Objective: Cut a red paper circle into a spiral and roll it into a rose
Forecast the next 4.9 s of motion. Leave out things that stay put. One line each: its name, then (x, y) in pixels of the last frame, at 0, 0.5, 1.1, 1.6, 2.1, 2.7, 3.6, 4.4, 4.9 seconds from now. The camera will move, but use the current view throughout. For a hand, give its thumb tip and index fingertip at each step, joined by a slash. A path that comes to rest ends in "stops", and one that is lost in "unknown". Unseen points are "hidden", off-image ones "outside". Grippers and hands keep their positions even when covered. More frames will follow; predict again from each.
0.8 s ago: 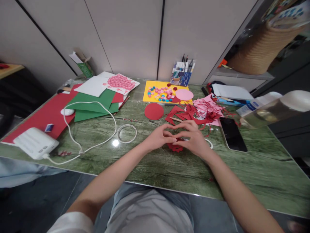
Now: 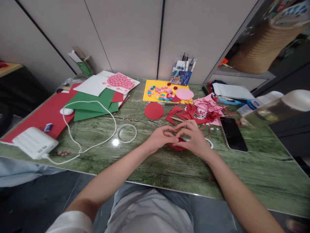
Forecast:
red paper spiral rose: (178, 144) (174, 149) (179, 139) (177, 142) (178, 140) (178, 140) (175, 142) (174, 143) (178, 138)
left hand: (181, 141)/(179, 133) (178, 146)/(179, 137) (180, 137)/(177, 129) (179, 140)/(177, 129) (178, 139)/(177, 128) (178, 138)/(176, 127) (176, 140)/(177, 129) (177, 144)/(177, 132) (179, 135)/(177, 127)
right hand: (173, 143)/(177, 139) (175, 149)/(172, 144) (176, 137)/(177, 135) (177, 140)/(174, 137) (176, 139)/(175, 136) (177, 139)/(176, 135) (174, 142)/(173, 137) (174, 143)/(173, 139) (176, 135)/(176, 133)

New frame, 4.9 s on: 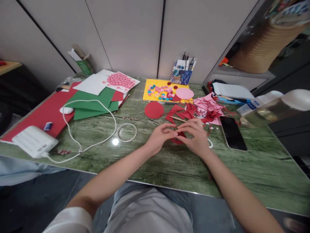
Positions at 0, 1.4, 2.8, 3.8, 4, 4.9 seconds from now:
red paper spiral rose: (178, 137) (177, 138) (178, 136) (178, 137) (177, 135) (173, 142)
left hand: (179, 134)/(177, 126) (179, 135)/(176, 127) (179, 134)/(177, 125) (178, 134)/(176, 126) (178, 133)/(175, 126) (176, 141)/(177, 132)
right hand: (176, 134)/(176, 132) (176, 136)/(178, 133) (176, 134)/(176, 131) (175, 135)/(174, 132) (176, 132)/(176, 130) (172, 141)/(172, 138)

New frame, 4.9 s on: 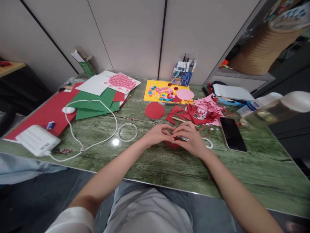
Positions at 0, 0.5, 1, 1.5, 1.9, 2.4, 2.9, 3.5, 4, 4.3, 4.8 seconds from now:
red paper spiral rose: (173, 142) (178, 137) (172, 143) (178, 136) (176, 138) (178, 137) (178, 138) (174, 142) (178, 136) (176, 142) (178, 139)
left hand: (176, 141)/(177, 132) (179, 137)/(176, 129) (175, 143)/(177, 132) (179, 134)/(177, 128) (179, 136)/(178, 128) (179, 135)/(180, 127) (181, 138)/(178, 130) (176, 142)/(177, 133) (179, 133)/(178, 127) (178, 140)/(178, 132) (181, 137)/(178, 130)
right hand: (172, 141)/(172, 138) (175, 136)/(176, 134) (173, 141)/(172, 139) (178, 134)/(179, 132) (178, 137)/(177, 134) (178, 135)/(178, 132) (176, 136)/(178, 135) (174, 142)/(171, 138) (176, 134)/(176, 131) (174, 141)/(177, 137) (175, 137)/(178, 136)

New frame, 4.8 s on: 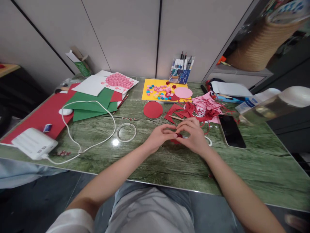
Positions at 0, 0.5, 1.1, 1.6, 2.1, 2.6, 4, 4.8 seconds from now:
red paper spiral rose: (177, 138) (175, 139) (177, 136) (176, 138) (177, 135) (175, 138) (170, 143) (174, 138)
left hand: (180, 135)/(177, 129) (177, 139)/(176, 129) (178, 133)/(176, 125) (178, 138)/(177, 128) (177, 132)/(176, 124) (177, 138)/(177, 126) (174, 144)/(176, 134) (177, 136)/(175, 127)
right hand: (174, 135)/(177, 134) (174, 139)/(174, 136) (175, 133)/(175, 130) (174, 138)/(173, 135) (176, 133)/(174, 129) (175, 139)/(174, 135) (172, 143)/(169, 139) (174, 137)/(173, 134)

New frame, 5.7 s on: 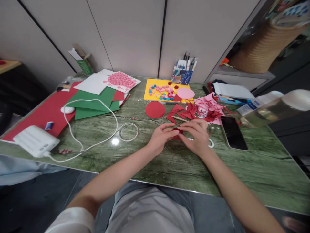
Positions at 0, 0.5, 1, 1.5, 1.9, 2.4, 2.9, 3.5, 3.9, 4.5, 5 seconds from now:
red paper spiral rose: (178, 133) (176, 138) (178, 134) (177, 136) (176, 136) (178, 135) (179, 134) (175, 136) (176, 139) (177, 136) (174, 141)
left hand: (180, 132)/(175, 126) (179, 137)/(177, 126) (179, 132)/(176, 126) (180, 138)/(179, 127) (180, 134)/(178, 125) (180, 136)/(179, 128) (180, 133)/(177, 126) (179, 138)/(177, 127) (179, 140)/(179, 131) (180, 134)/(175, 126) (178, 140)/(179, 130)
right hand: (179, 132)/(178, 129) (177, 137)/(176, 133) (178, 134)/(179, 131) (177, 138)/(177, 134) (177, 135)/(175, 131) (177, 136)/(178, 133) (178, 133)/(180, 131) (176, 138)/(177, 134) (175, 140)/(176, 137) (178, 135)/(178, 132) (175, 140)/(173, 136)

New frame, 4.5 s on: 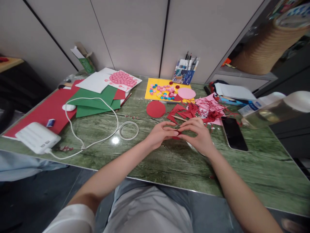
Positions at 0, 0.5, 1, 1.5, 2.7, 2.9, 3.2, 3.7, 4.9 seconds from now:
red paper spiral rose: (177, 135) (175, 140) (178, 133) (173, 142) (177, 136) (179, 133) (177, 133) (176, 141) (178, 134)
left hand: (180, 134)/(176, 125) (179, 140)/(179, 130) (179, 133)/(176, 125) (178, 143)/(179, 134) (180, 134)/(178, 125) (181, 132)/(178, 126) (179, 133)/(177, 125) (178, 143)/(181, 134) (180, 134)/(177, 125)
right hand: (178, 135)/(179, 131) (175, 140)/(173, 135) (178, 134)/(177, 130) (175, 144)/(175, 139) (178, 135)/(178, 133) (180, 133)/(180, 130) (179, 136)/(178, 130) (178, 144)/(176, 139) (180, 137)/(178, 132)

